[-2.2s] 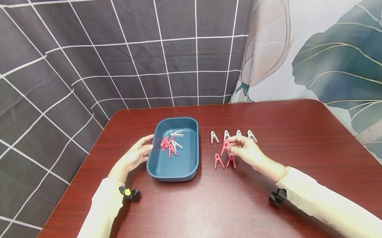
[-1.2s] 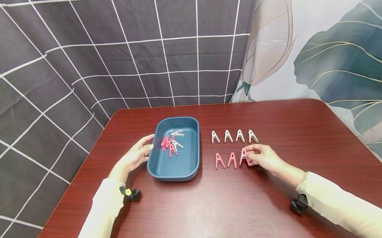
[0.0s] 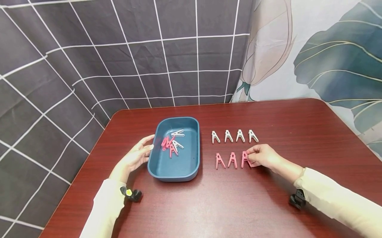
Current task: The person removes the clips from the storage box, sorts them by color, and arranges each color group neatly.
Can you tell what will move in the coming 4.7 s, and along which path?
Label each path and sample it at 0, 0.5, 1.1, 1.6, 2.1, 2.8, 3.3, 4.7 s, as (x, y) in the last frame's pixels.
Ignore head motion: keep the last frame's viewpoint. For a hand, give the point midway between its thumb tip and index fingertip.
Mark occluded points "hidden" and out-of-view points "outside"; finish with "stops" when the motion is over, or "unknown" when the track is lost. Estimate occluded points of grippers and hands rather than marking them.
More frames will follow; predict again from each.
right hand: (250, 158) (250, 157) (243, 148) (227, 142) (205, 138) (178, 142) (170, 148) (174, 150)

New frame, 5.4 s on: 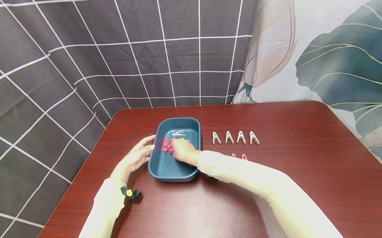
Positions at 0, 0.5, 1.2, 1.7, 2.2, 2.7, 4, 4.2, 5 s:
pink clothespin: (172, 149) (171, 147) (187, 135) (214, 132) (241, 140) (258, 151) (258, 161) (257, 158) (257, 158)
right hand: (176, 152) (176, 151) (188, 135) (216, 131) (243, 138) (260, 150) (262, 153) (260, 144) (215, 127)

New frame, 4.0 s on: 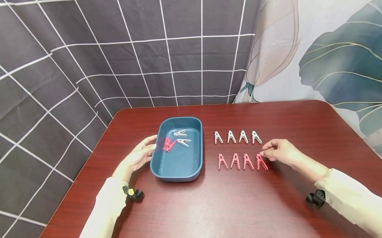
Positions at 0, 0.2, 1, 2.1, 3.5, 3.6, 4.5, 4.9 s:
right hand: (265, 153) (263, 144) (218, 126) (176, 149) (177, 150) (177, 149) (176, 153) (173, 153)

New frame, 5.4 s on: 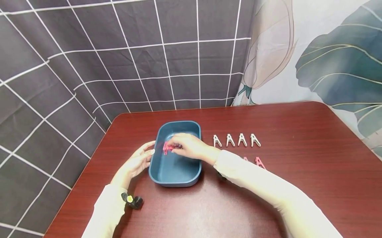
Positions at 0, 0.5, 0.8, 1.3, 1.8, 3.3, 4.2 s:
pink clothespin: (170, 148) (183, 142) (195, 142) (215, 149) (238, 157) (276, 162) (276, 162)
right hand: (172, 150) (184, 141) (195, 140) (216, 146) (240, 154) (277, 160) (276, 149)

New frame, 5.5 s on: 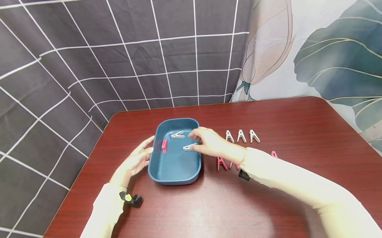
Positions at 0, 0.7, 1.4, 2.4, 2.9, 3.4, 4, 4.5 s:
white clothespin: (189, 147) hidden hidden hidden (178, 145) (178, 140) (197, 133) (216, 127)
right hand: (193, 143) (187, 149) (187, 148) (183, 145) (181, 148) (178, 142) (199, 133) (219, 126)

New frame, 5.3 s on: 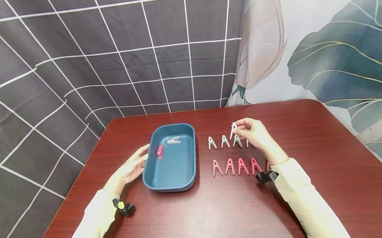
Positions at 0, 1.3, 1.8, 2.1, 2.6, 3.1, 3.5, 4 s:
white clothespin: (235, 130) (261, 136) (261, 139) (260, 140) (260, 142) (260, 142) (260, 142) hidden
right hand: (238, 128) (264, 134) (265, 138) (266, 137) (265, 132) (251, 128) (233, 131) (210, 135)

